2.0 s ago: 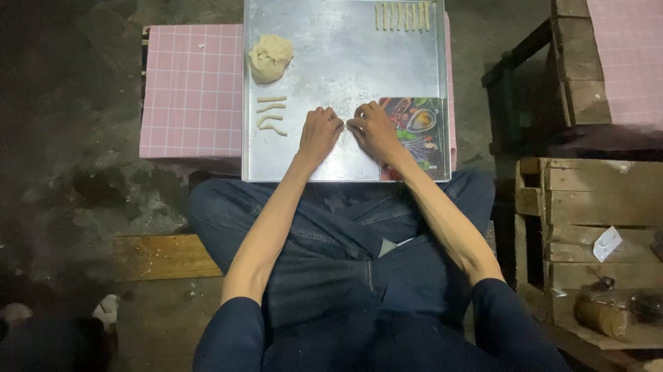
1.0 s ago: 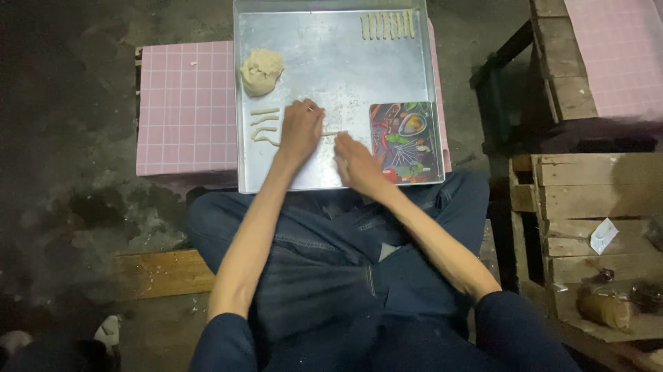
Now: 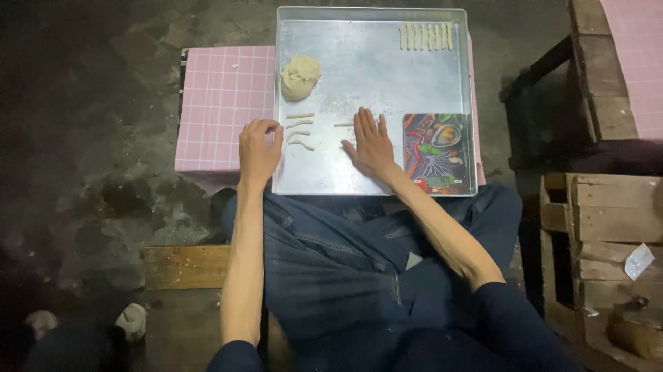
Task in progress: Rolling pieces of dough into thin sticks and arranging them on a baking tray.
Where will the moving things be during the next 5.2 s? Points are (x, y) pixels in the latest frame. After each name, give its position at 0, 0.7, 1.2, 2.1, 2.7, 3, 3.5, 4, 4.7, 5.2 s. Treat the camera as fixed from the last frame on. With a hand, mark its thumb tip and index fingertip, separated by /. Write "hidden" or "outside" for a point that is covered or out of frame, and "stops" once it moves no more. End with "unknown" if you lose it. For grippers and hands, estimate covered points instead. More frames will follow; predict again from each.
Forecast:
thin dough stick: (350, 125) (354, 120) (356, 133) (356, 148) (360, 147) (364, 152) (373, 154) stops
left hand: (280, 128)/(279, 127) (286, 127)/(284, 127) (288, 129)/(287, 128) (337, 152)/(336, 145) (342, 147)/(343, 143) (354, 148)/(351, 142) (370, 154)/(368, 145) (367, 151)/(365, 142) (374, 157)/(371, 151) (375, 160)/(375, 155)
right hand: (341, 139)/(356, 116) (322, 125)/(341, 104) (327, 158)/(342, 136) (378, 148)/(375, 140) (379, 150)/(377, 147) (375, 154)/(376, 146) (381, 151)/(379, 146) (380, 154)/(379, 147) (376, 154)/(374, 152) (376, 156)/(372, 155)

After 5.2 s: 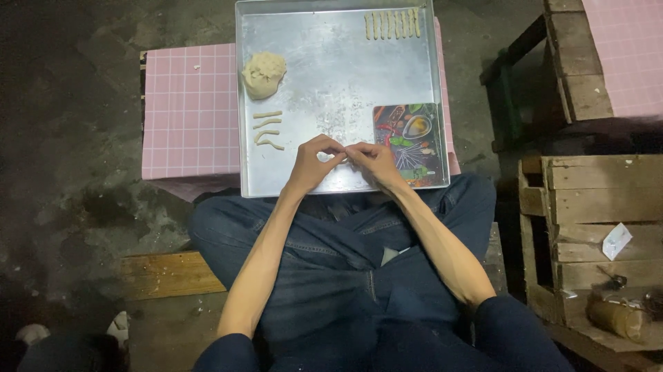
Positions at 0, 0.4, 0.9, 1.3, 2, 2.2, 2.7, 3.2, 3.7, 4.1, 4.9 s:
left hand: (345, 157)/(344, 151) (346, 160)/(345, 150) (355, 169)/(342, 146) (345, 153)/(344, 147) (344, 146)/(340, 140) stops
right hand: (347, 152)/(345, 152) (347, 152)/(346, 151) (355, 146)/(351, 145) (361, 143)/(358, 141) (356, 147)/(356, 142) (356, 148)/(356, 142) (355, 147)/(354, 142) stops

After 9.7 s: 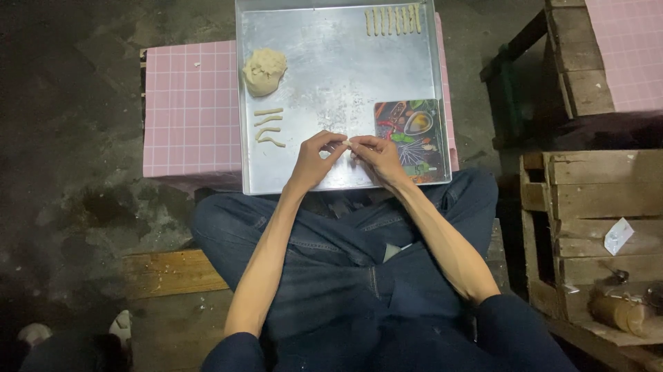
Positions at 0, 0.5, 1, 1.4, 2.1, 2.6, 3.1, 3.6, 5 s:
thin dough stick: (347, 143) (347, 143) (347, 142) (350, 144) (351, 142) (349, 141) (350, 139) (351, 94) (358, 23)
left hand: (346, 148)/(346, 139) (345, 145)/(344, 136) (348, 149)/(346, 136) (345, 147)/(344, 140) (341, 147)/(343, 136) (343, 145)/(341, 135) (345, 136)/(343, 126) (351, 97)/(348, 89) (352, 23)/(349, 24)
right hand: (352, 147)/(351, 142) (348, 150)/(350, 141) (349, 148)/(350, 141) (350, 149)/(349, 140) (352, 149)/(351, 138) (350, 149)/(349, 138) (350, 150)/(355, 133) (378, 127)/(381, 118) (377, 132)/(376, 122)

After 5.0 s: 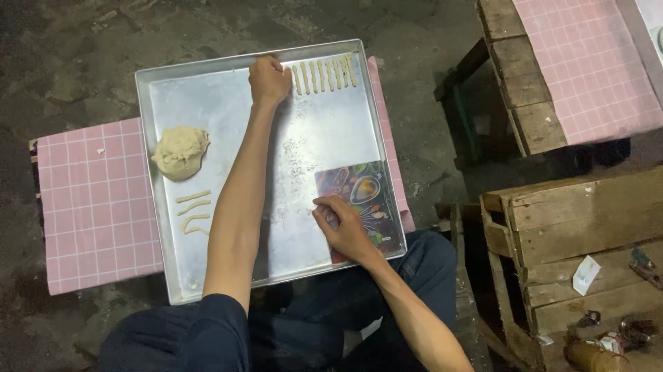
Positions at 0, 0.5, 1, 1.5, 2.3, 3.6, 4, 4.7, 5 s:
thin dough stick: (288, 77) (289, 78) (291, 78) (292, 80) (286, 91) stops
thin dough stick: (197, 229) (197, 229) (197, 229) (197, 229) hidden (202, 224) (323, 195) (369, 202) (368, 203)
left hand: (285, 73)/(282, 75) (280, 75)/(285, 82) (282, 80)/(286, 86) (288, 94)/(288, 97) (225, 121)/(221, 122) (149, 189)/(148, 185) (146, 193)/(146, 189) (161, 199)/(157, 194) (162, 199)/(159, 193)
right hand: (314, 216)/(313, 203) (316, 216)/(314, 204) (315, 215)/(314, 204) (315, 215)/(313, 206) (309, 220)/(306, 208) (198, 233)/(208, 226) (317, 195)/(321, 192) (387, 206)/(384, 200) (382, 205)/(380, 198)

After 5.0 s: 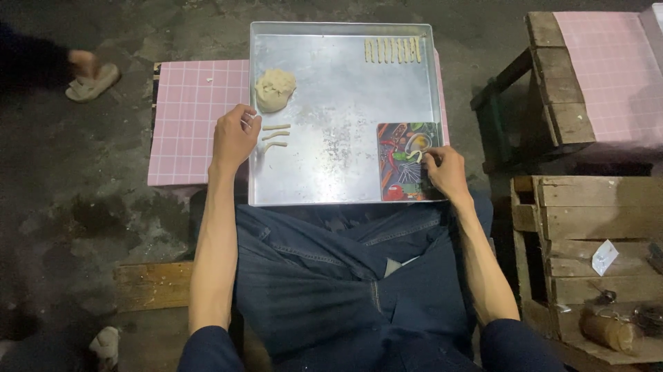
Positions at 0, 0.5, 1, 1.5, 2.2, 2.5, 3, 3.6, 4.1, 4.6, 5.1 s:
thin dough stick: (415, 155) (411, 154) (410, 155) (374, 156) (327, 158) (326, 158) (329, 156) (329, 154) (339, 152) (348, 141) (347, 143)
left hand: (258, 121)/(255, 117) (260, 122)/(256, 117) (264, 124)/(261, 120) (273, 128)/(270, 124) (317, 162)/(318, 153) (320, 159)/(321, 156) (322, 158)/(323, 155) (327, 156)/(325, 155) (340, 166)/(334, 147) (359, 143)/(341, 119) (359, 155)/(341, 131)
right hand: (429, 156)/(427, 152) (420, 159)/(417, 144) (413, 161)/(411, 149) (375, 159)/(377, 149) (339, 166)/(339, 161) (332, 161)/(332, 160) (332, 158)/(333, 158) (330, 157)/(331, 157) (347, 158)/(344, 149) (368, 167)/(366, 158) (366, 171)/(365, 163)

